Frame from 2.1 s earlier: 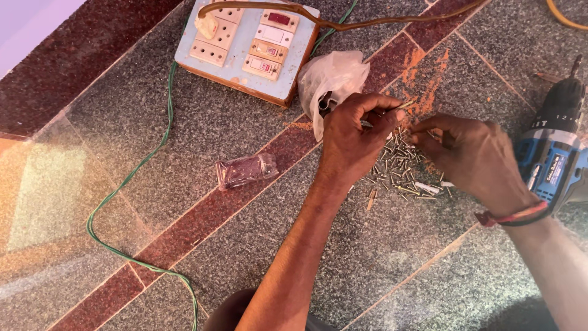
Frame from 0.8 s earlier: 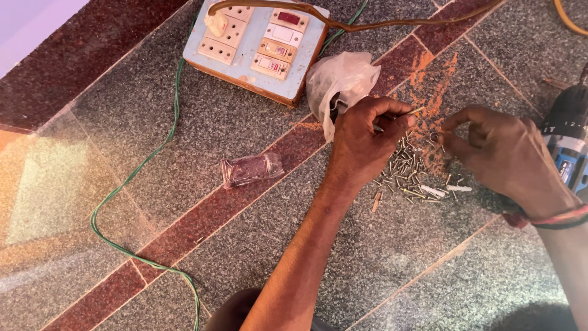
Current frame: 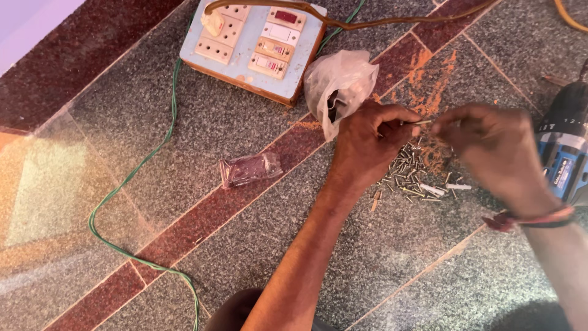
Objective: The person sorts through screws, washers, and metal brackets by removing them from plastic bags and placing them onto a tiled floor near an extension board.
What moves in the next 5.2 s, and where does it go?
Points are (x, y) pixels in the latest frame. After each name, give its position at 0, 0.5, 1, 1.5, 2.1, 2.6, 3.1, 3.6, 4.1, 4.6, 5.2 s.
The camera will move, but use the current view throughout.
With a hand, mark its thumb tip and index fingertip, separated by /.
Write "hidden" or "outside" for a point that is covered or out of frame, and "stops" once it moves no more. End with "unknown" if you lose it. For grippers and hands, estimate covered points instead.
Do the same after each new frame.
long brass screw: (421, 122) (418, 125) (417, 134) (409, 120) (384, 104) (390, 118) (400, 119) (409, 127) (414, 120) (398, 116) (375, 110)
small metal washer: (433, 127) (427, 122) (422, 130) (413, 120) hidden hidden hidden hidden hidden hidden hidden
small metal washer: hidden hidden hidden hidden (393, 137) (417, 113) (407, 118) (412, 124) (418, 118) hidden hidden
white plastic wall plug: (432, 190) (432, 190) (432, 190) (432, 190) (432, 190) (432, 190) (432, 190) (432, 190) (432, 190) (432, 190) (441, 178)
left hand: (417, 131)/(416, 123) (415, 131)/(416, 124) (423, 135)/(425, 115) (404, 125)/(406, 116) (380, 108)/(377, 107) (388, 119)/(392, 113) (397, 122)/(401, 115) (419, 130)/(422, 110) (413, 123)/(415, 125) (396, 121)/(394, 116) (373, 117)/(371, 111)
right hand: (443, 127)/(438, 130) (441, 125)/(436, 124) (431, 124)/(435, 124) (425, 119)/(427, 120) (392, 144)/(402, 139) (428, 116)/(421, 120) (421, 117)/(421, 115) (420, 123)/(421, 116) (427, 122)/(430, 117) (441, 184)/(437, 176) (415, 174)/(418, 170)

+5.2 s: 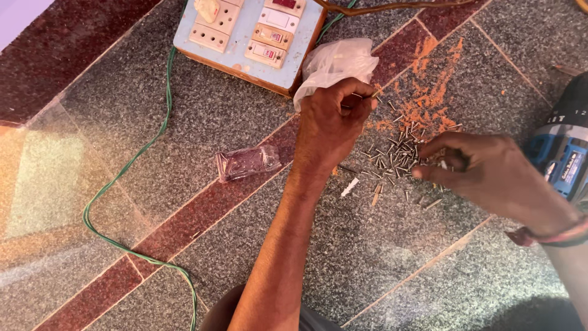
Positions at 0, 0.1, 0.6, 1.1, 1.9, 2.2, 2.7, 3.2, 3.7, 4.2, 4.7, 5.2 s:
long brass screw: (376, 94) (376, 93) (386, 97) (444, 126) (438, 131) (437, 132) (439, 131) (437, 131) (438, 131) (437, 133) (437, 127) (439, 132)
small metal nut: hidden (419, 158) (430, 141) (443, 121) (441, 131) (440, 132) (442, 131) (439, 131) (441, 131) (440, 133) (443, 126) (442, 132)
left hand: (374, 101)/(372, 95) (375, 101)/(373, 95) (384, 102)/(383, 96) (438, 138)/(436, 134) (432, 137)/(435, 135) (435, 137)/(436, 135) (438, 135)/(435, 138) (435, 136)/(433, 137) (434, 136)/(431, 136) (430, 136)/(430, 137) (426, 132)/(425, 134) (432, 135)/(429, 137)
right hand: (417, 162)/(420, 157) (425, 159)/(424, 155) (499, 112)/(488, 98) (454, 123)/(447, 109) (454, 139)/(449, 128) (452, 139)/(445, 132) (455, 140)/(450, 130) (451, 137)/(451, 132) (452, 140)/(450, 132) (450, 141)/(448, 133) (458, 133)/(447, 126) (454, 139)/(450, 133)

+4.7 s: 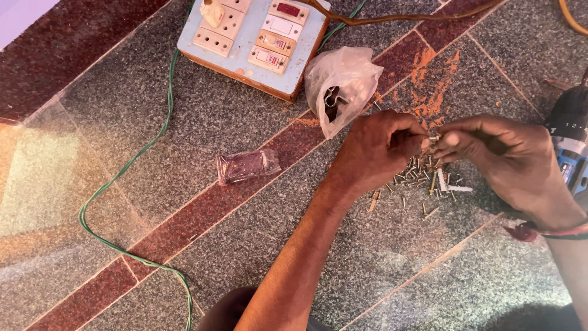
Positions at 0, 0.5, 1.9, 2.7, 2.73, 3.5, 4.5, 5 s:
long brass screw: (433, 138) (434, 142) (433, 145) (422, 143) (422, 143) (426, 148) stops
small metal nut: (438, 137) (437, 143) (436, 144) (431, 143) (431, 143) (427, 148) (426, 146) (424, 145)
left hand: (422, 142)/(421, 144) (428, 145)/(425, 147) (423, 149)/(425, 147) (417, 150)/(411, 143) (417, 150)/(410, 142) (417, 154)/(411, 150) stops
right hand: (452, 144)/(442, 137) (449, 150)/(445, 144) (456, 147)/(451, 118) (443, 147)/(448, 129) (443, 146)/(448, 129) (459, 129)/(460, 118) (447, 146)/(449, 125) (451, 139)/(452, 113)

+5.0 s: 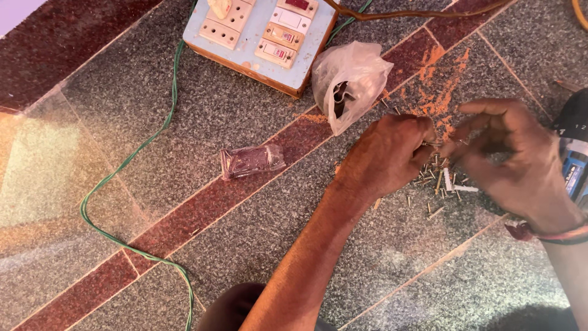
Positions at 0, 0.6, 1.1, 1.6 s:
right hand: (461, 138)/(463, 112) (452, 148)/(458, 115) (457, 144)/(450, 115) (455, 144)/(450, 106)

